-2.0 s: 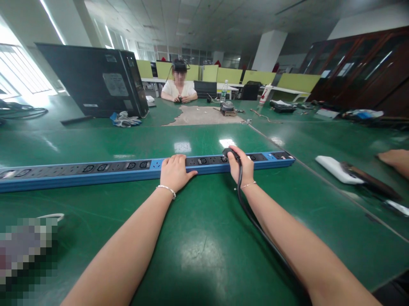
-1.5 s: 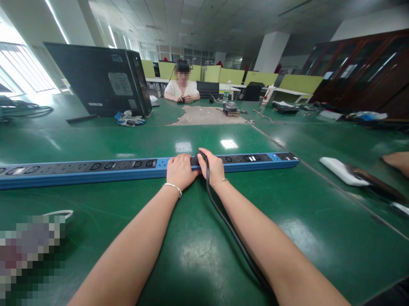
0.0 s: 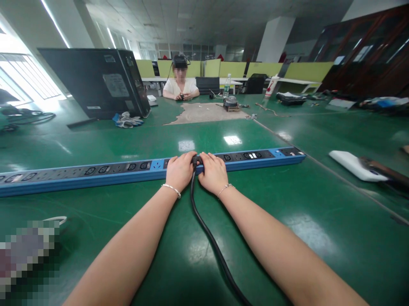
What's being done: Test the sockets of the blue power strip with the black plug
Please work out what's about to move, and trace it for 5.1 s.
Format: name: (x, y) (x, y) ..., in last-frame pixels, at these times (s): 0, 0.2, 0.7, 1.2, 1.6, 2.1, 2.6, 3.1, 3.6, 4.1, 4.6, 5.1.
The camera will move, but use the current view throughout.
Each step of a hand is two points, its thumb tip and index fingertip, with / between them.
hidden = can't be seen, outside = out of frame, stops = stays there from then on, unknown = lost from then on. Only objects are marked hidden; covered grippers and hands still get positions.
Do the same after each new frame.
black plug with cable: (197, 161) (189, 149) (154, 157) (154, 162) (154, 164) (155, 162) (108, 156) (113, 165) (114, 167) (150, 158) (155, 163) (150, 158)
left hand: (194, 161)/(196, 155) (191, 151)/(190, 143) (158, 161)/(157, 153) (158, 166)/(158, 158) (159, 168)/(158, 158) (160, 165)/(157, 157) (116, 157)/(109, 148) (118, 167)/(117, 158) (119, 169)/(117, 161) (155, 161)/(152, 152) (159, 165)/(159, 156) (154, 161)/(153, 152)

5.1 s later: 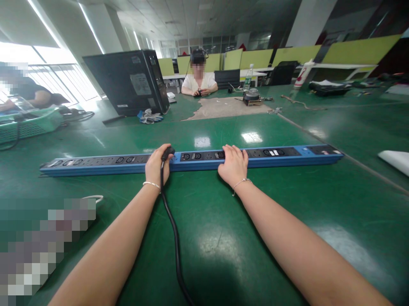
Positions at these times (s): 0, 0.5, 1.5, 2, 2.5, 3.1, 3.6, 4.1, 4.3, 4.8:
black plug with cable: (169, 151) (207, 150) (207, 151) (208, 152) (210, 157) (208, 157) (207, 156) (209, 156) (209, 157) (261, 145)
left hand: (172, 155)/(171, 146) (209, 152)/(209, 144) (209, 153)/(210, 146) (209, 154)/(211, 146) (212, 157)/(214, 150) (206, 163)/(204, 150) (206, 162)/(205, 151) (208, 162)/(205, 151) (207, 161)/(204, 151) (215, 166)/(205, 150)
right hand: (224, 163)/(221, 148) (224, 163)/(221, 150) (223, 163)/(220, 150) (223, 163)/(220, 150) (223, 162)/(220, 150) (209, 161)/(206, 150) (209, 157)/(204, 151) (208, 156)/(204, 148) (208, 154)/(204, 146) (260, 145)/(258, 139)

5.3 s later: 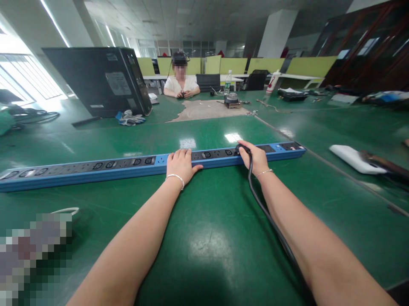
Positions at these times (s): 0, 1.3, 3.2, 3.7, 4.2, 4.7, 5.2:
black plug with cable: (241, 149) (268, 139) (271, 148) (273, 148) (298, 136) (283, 143) (282, 146)
right hand: (240, 149)/(237, 142) (270, 140)/(269, 133) (272, 149)/(269, 142) (272, 149)/(270, 142) (303, 137)/(301, 129) (285, 144)/(282, 139) (282, 149)/(280, 143)

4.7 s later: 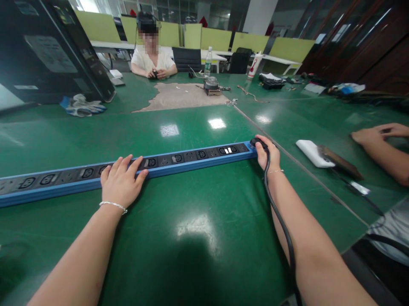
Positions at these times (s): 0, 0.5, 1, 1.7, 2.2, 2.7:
black plug with cable: (256, 142) (255, 144) (253, 141) (246, 145) (258, 137) (217, 149)
right hand: (257, 143)/(256, 137) (255, 147)/(254, 140) (258, 142)/(256, 135) (245, 147)/(244, 140) (256, 143)/(254, 135) (218, 148)/(218, 143)

